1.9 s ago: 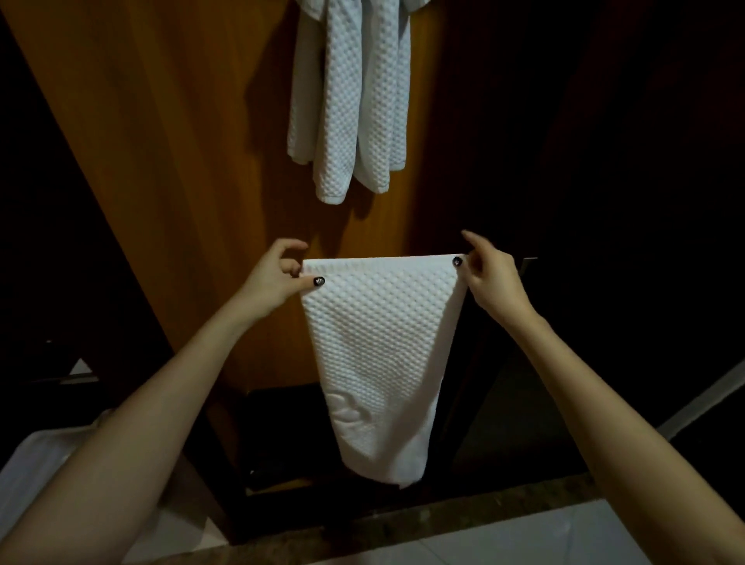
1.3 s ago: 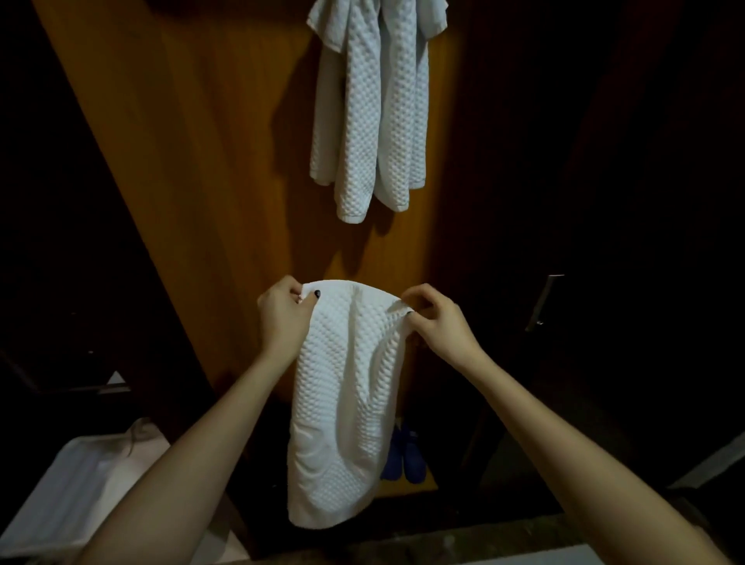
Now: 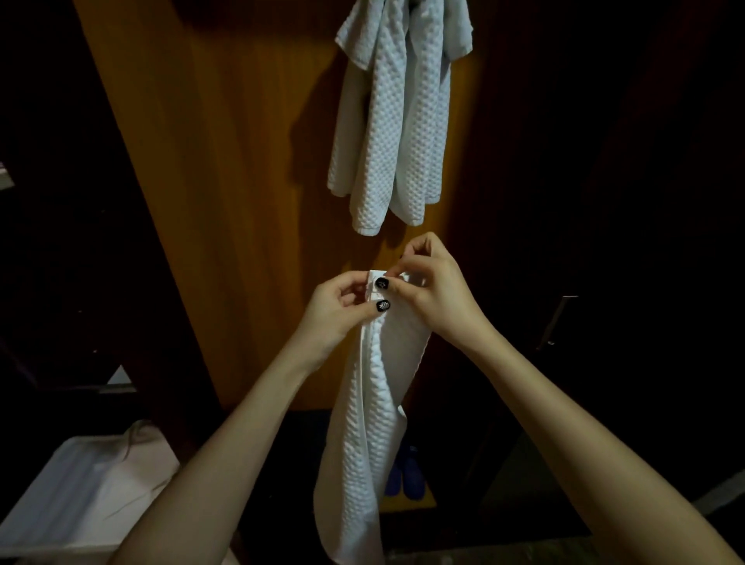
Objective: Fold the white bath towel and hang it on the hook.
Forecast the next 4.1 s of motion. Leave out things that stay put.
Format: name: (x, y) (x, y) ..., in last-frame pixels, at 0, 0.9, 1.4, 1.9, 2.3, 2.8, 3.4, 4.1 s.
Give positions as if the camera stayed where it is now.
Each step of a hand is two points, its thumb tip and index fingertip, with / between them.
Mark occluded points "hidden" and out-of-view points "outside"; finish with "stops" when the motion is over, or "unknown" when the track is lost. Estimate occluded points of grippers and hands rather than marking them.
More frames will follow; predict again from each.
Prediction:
white waffle-textured towel: (368, 402) (371, 392) (378, 390) (399, 353) (411, 343) (420, 337) (443, 325) (442, 326)
left hand: (385, 302)/(386, 277) (347, 276)/(348, 260) (353, 256)/(354, 243) (364, 193)/(356, 175) (361, 321)/(349, 300) (410, 313)/(395, 316) (420, 300)/(405, 308) (415, 264)/(403, 272)
right hand: (384, 279)/(387, 280) (399, 318)/(411, 305) (400, 281)/(427, 283) (418, 245)/(465, 168) (439, 230)/(431, 204) (463, 206)/(461, 184) (472, 191)/(474, 166) (490, 168)/(496, 149)

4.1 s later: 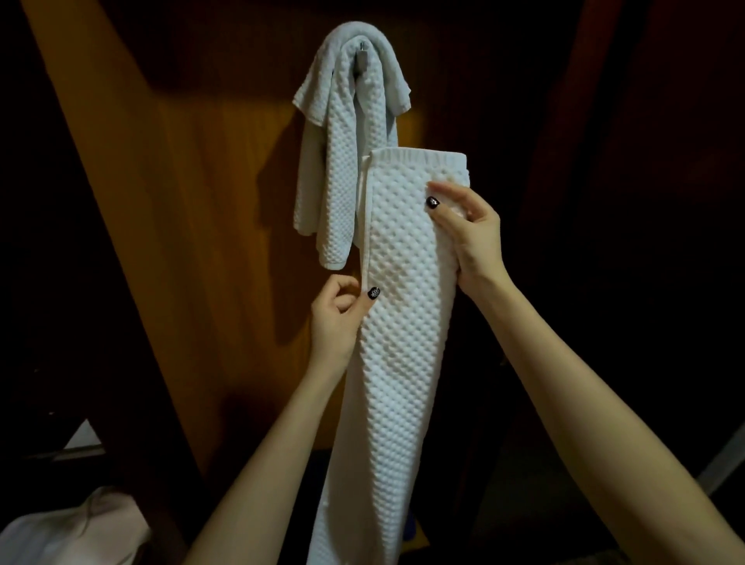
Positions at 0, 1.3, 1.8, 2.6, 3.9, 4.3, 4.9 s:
white waffle-textured towel: (402, 344) (394, 348) (401, 360) (413, 376) (410, 349) (416, 325) (420, 351)
left hand: (373, 290)/(363, 298) (375, 270)/(383, 258) (379, 243)/(369, 226) (376, 328)/(381, 316) (395, 341)/(378, 319) (392, 343)/(395, 341) (396, 360)/(389, 345)
right hand: (428, 203)/(430, 188) (425, 236)/(431, 199) (418, 282)/(420, 246) (441, 270)/(447, 236) (428, 238)/(448, 191) (432, 236)/(465, 185) (460, 235)/(477, 203)

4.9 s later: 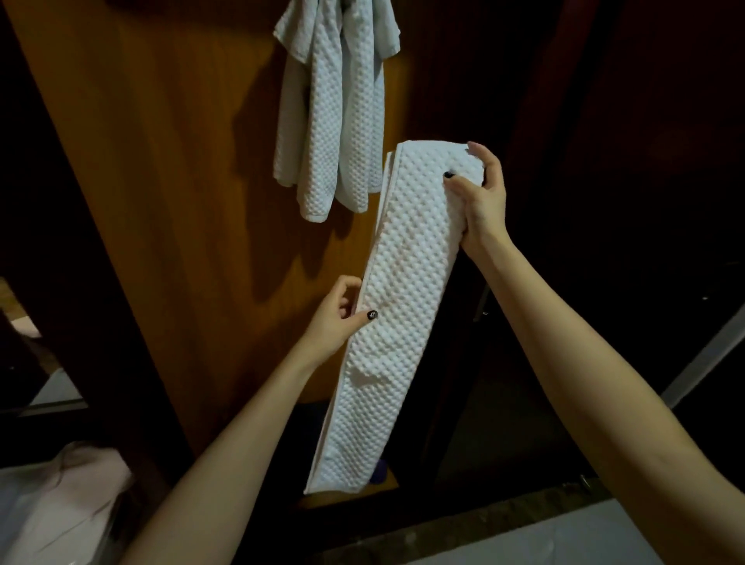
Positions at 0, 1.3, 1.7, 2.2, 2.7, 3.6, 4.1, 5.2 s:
white waffle-textured towel: (402, 297) (400, 269) (384, 249) (333, 172) outside outside outside outside
left hand: (378, 305)/(372, 291) (361, 322)/(353, 301) (320, 296)/(332, 294) (271, 205)/(272, 189) outside outside outside outside
right hand: (445, 184)/(463, 152) (486, 154)/(493, 129) (491, 119)/(488, 95) (462, 85)/(480, 50) outside outside (404, 38)/(398, 37) outside

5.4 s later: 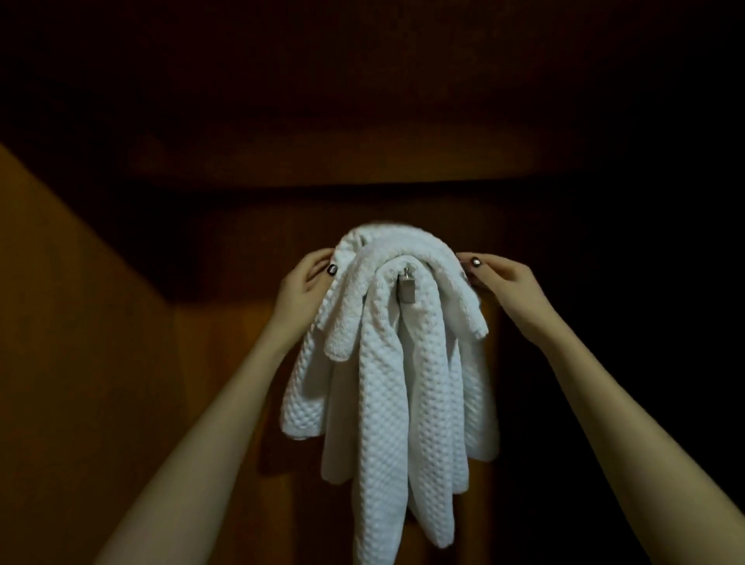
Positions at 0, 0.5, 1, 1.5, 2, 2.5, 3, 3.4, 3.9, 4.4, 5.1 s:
white waffle-textured towel: (384, 233) (326, 330) (468, 376) (479, 398) stops
left hand: (334, 271)/(335, 254) (321, 378)/(320, 362) (349, 425)/(355, 409) outside/(322, 553) outside unknown
right hand: (471, 261)/(457, 256) (467, 392)/(467, 361) (477, 404)/(472, 374) outside/(484, 527) outside unknown

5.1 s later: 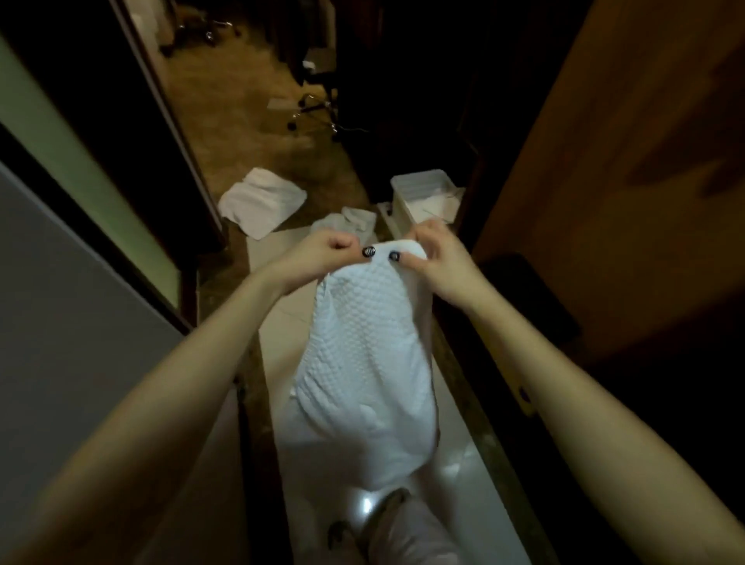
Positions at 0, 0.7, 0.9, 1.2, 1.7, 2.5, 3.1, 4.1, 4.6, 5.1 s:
white waffle-textured towel with tag: (372, 361) (495, 255) (525, 234) (540, 234) (543, 209) (562, 190) (525, 169) (521, 148) (508, 150) (520, 142)
left hand: (370, 255)/(343, 263) (489, 239)/(491, 231) (494, 215)/(484, 215) (519, 185)/(507, 179) (627, 148)/(616, 144) (574, 136)/(565, 133) (630, 106)/(625, 105) (624, 65)/(622, 63) (606, 79)/(607, 72) (627, 33)/(620, 34)
right hand: (393, 256)/(403, 257) (573, 144)/(576, 150) (641, 126)/(646, 129) (682, 164)/(682, 169) (618, 152)/(654, 114) (665, 148)/(667, 147) (601, 124)/(628, 119) (623, 56)/(616, 75) (617, 60)/(603, 73) (637, 90)/(644, 120)

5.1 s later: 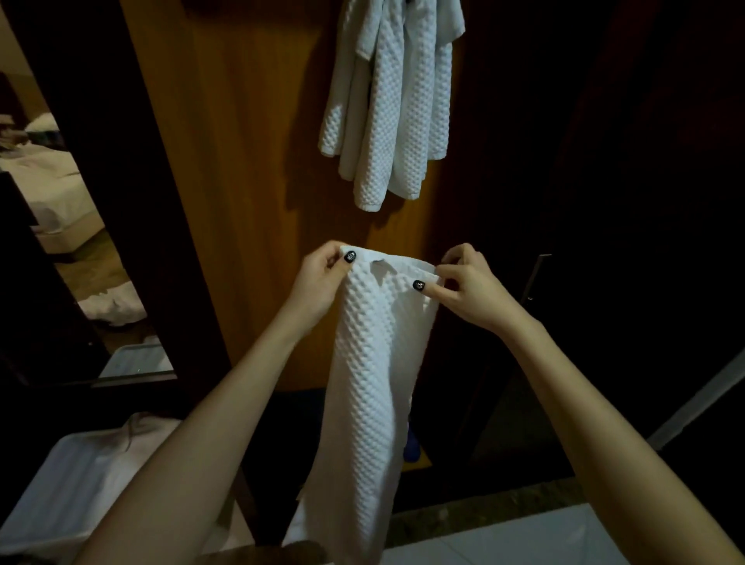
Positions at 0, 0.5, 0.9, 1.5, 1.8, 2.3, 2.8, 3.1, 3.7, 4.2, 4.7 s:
white waffle-textured towel with tag: (367, 396) (354, 360) (384, 362) (414, 420) (416, 407) (394, 379) (386, 378) (391, 381) (380, 353) (399, 359) (433, 334)
left hand: (351, 254)/(360, 261) (303, 235)/(308, 246) (317, 255)/(326, 250) (360, 305)/(382, 310) (388, 295)/(404, 294) (401, 262)/(408, 253) (385, 246)/(398, 240) (389, 254)/(397, 237) (391, 236)/(398, 225) (389, 218)/(389, 197) (437, 230)/(452, 174)
right hand: (416, 286)/(433, 297) (430, 314)/(451, 318) (462, 273)/(477, 282) (475, 320)/(463, 304) (449, 315)/(444, 317) (423, 274)/(423, 269) (395, 249)/(398, 247) (391, 246)/(396, 246) (423, 283)/(434, 276) (444, 239)/(458, 240) (484, 154)/(496, 122)

